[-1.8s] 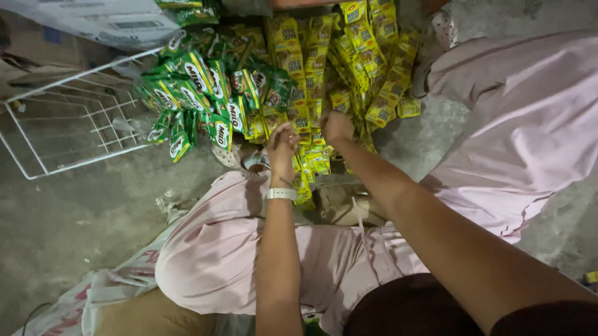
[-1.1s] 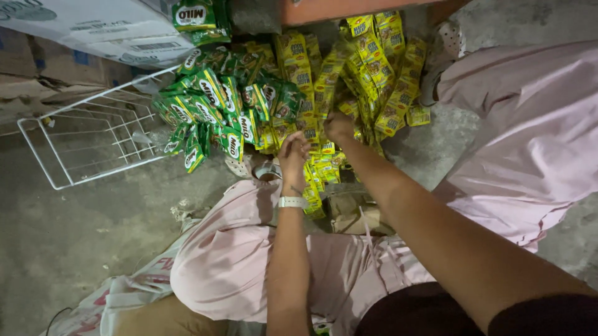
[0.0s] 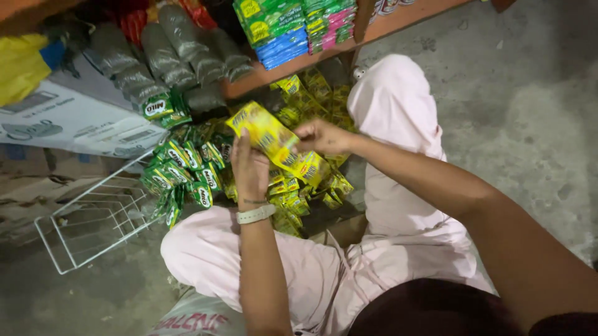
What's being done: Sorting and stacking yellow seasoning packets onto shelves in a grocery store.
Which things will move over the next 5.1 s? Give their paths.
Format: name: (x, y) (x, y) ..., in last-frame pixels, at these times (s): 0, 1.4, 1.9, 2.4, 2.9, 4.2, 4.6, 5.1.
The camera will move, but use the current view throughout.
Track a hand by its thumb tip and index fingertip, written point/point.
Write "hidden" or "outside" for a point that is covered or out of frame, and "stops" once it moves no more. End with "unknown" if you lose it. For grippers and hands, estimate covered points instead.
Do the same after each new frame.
long yellow Magic Sarap sachet strip: (276, 142) (269, 129) (266, 127) (276, 104) (296, 87) (280, 127) (271, 134) (258, 128)
left hand: (246, 133)/(249, 123) (247, 115)/(243, 119) (238, 112)/(238, 118) (290, 129)/(288, 125) (303, 147)/(303, 142) (245, 130)/(258, 126) (237, 129)/(252, 117) (249, 121)/(246, 115)
right hand: (296, 155)/(292, 154) (266, 110)/(260, 109) (266, 117)/(259, 105) (279, 93)/(272, 83) (306, 52)/(301, 47) (274, 110)/(270, 106) (266, 119)/(263, 105) (267, 125)/(267, 108)

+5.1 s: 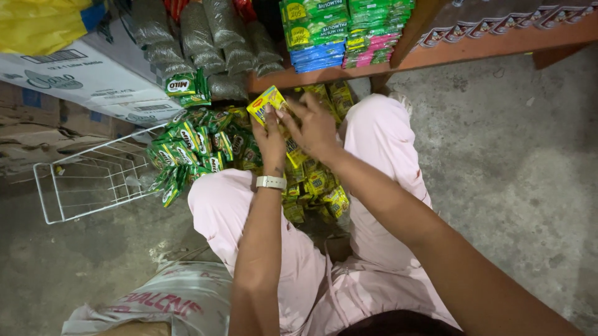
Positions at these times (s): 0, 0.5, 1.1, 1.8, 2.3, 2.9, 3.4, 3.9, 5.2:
long yellow Magic Sarap sachet strip: (274, 117) (291, 113) (346, 83) (318, 107) (292, 124) (283, 132) (281, 131) (309, 86) (289, 75)
left hand: (268, 108)/(266, 101) (285, 114)/(279, 101) (312, 153)/(309, 149) (269, 125)/(275, 121) (260, 116)/(276, 111) (268, 105)/(282, 108) (266, 106)/(271, 108) (273, 114)/(278, 128) (291, 89)/(256, 58)
right hand: (284, 116)/(288, 100) (294, 108)/(296, 91) (378, 45)/(369, 44) (331, 77)/(322, 76) (288, 106)/(289, 111) (277, 116)/(282, 109) (275, 120)/(291, 113) (313, 73)/(312, 73) (304, 89)/(311, 42)

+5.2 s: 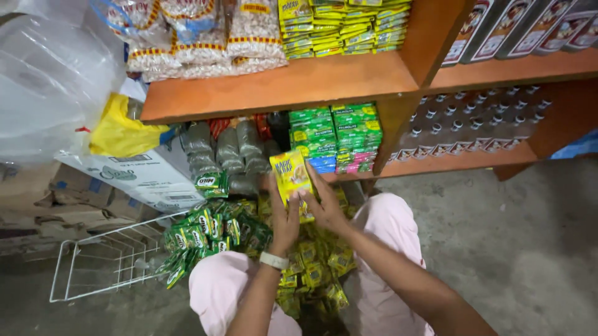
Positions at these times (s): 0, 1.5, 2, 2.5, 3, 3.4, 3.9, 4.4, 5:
long yellow Magic Sarap sachet strip: (293, 182) outside outside hidden hidden hidden hidden hidden hidden
bunch of green Milo sachets: (210, 238) (210, 238) (210, 238) (210, 238) (210, 238) (210, 238) (210, 238) (189, 222) (185, 222)
left hand: (295, 191)/(272, 171) outside outside (221, 120)/(218, 111) (245, 217)/(245, 213) (275, 259)/(268, 259) (224, 264)/(233, 261) (225, 250)/(194, 229) (225, 244)/(182, 237)
right hand: (303, 191)/(308, 163) (299, 15)/outside (301, 22)/outside (329, 90)/(339, 72) (341, 167)/(342, 153) (280, 181)/(278, 170) (263, 179)/(257, 172) (234, 212)/(233, 217) (232, 230)/(243, 237)

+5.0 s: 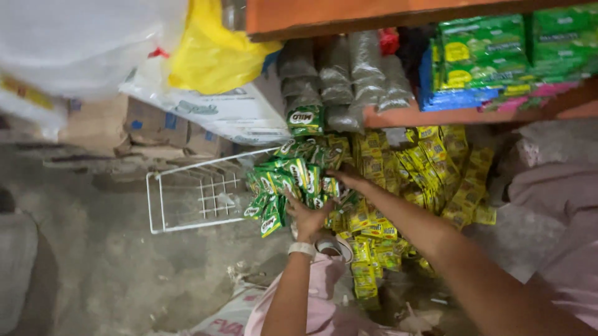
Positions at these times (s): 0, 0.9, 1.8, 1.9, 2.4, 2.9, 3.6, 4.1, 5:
bunch of green Milo sachets: (294, 182) (269, 179) (270, 191) (272, 194) (290, 177) stops
short yellow Magic Sarap sachet strip: hidden (351, 176) (364, 179) (376, 168) (458, 161) outside outside outside hidden
left hand: (335, 203)/(283, 191) (282, 180)/(277, 174) (338, 173)/(337, 162) (343, 171)/(344, 164) (438, 153)/(440, 146) (568, 40)/(561, 5) outside outside (495, 126)/(504, 76)
right hand: (326, 173)/(336, 179) (299, 166)/(297, 161) (361, 200)/(364, 184) (374, 199)/(370, 180) (487, 165)/(469, 157) outside unknown

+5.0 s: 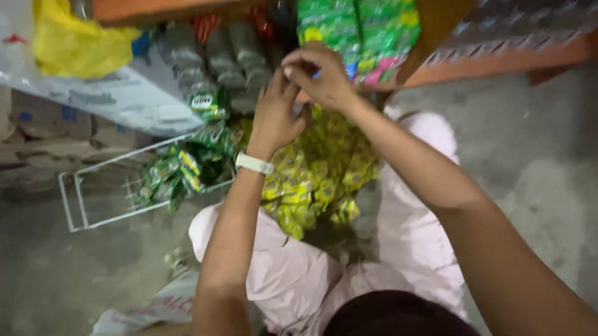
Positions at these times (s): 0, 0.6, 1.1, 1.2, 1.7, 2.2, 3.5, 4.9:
long yellow Magic Sarap sachet strip: hidden (269, 159) (268, 158) (270, 160) (288, 140) (298, 140) (330, 97) (285, 149)
left hand: (309, 108)/(302, 69) (268, 175)/(262, 158) (265, 170)/(256, 152) (266, 169)/(255, 149) (258, 119)/(269, 118) (291, 122)/(291, 115) (311, 138)/(310, 125) (263, 116)/(280, 105)
right hand: (289, 69)/(288, 62) (282, 189)/(284, 187) (275, 190)/(291, 181) (274, 182)/(282, 178) (292, 156)/(291, 132) (318, 132)/(316, 127) (356, 66)/(354, 55) (284, 124)/(290, 100)

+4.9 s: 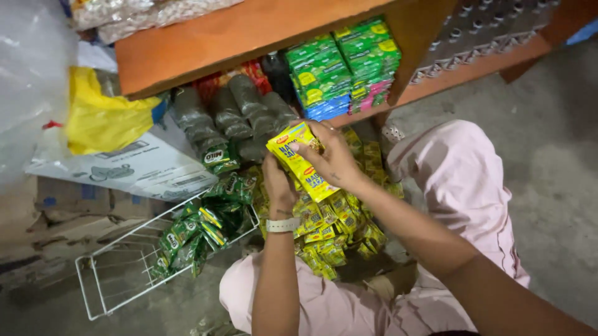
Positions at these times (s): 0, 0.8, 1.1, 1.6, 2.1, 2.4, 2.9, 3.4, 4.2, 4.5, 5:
long yellow Magic Sarap sachet strip: (302, 161) (288, 148) (308, 105) (319, 79) (307, 161) (289, 154) (276, 155) (286, 112) (321, 107) (307, 146) (293, 165)
left hand: (271, 148)/(284, 136) (279, 145)/(273, 135) (316, 160)/(299, 137) (295, 153)/(300, 150) (258, 146)/(270, 129) (254, 147)/(270, 130) (258, 145)/(263, 133) (299, 162)/(288, 139) (268, 152)/(268, 139) (252, 149)/(270, 137) (251, 153)/(272, 138)
right hand: (294, 146)/(295, 124) (287, 145)/(284, 123) (318, 84)/(315, 86) outside/(351, 28) (302, 146)/(293, 138) (283, 148)/(284, 131) (270, 146)/(272, 110) (282, 106)/(283, 87) (337, 81)/(328, 77) (314, 131)/(309, 119) (280, 157)/(281, 143)

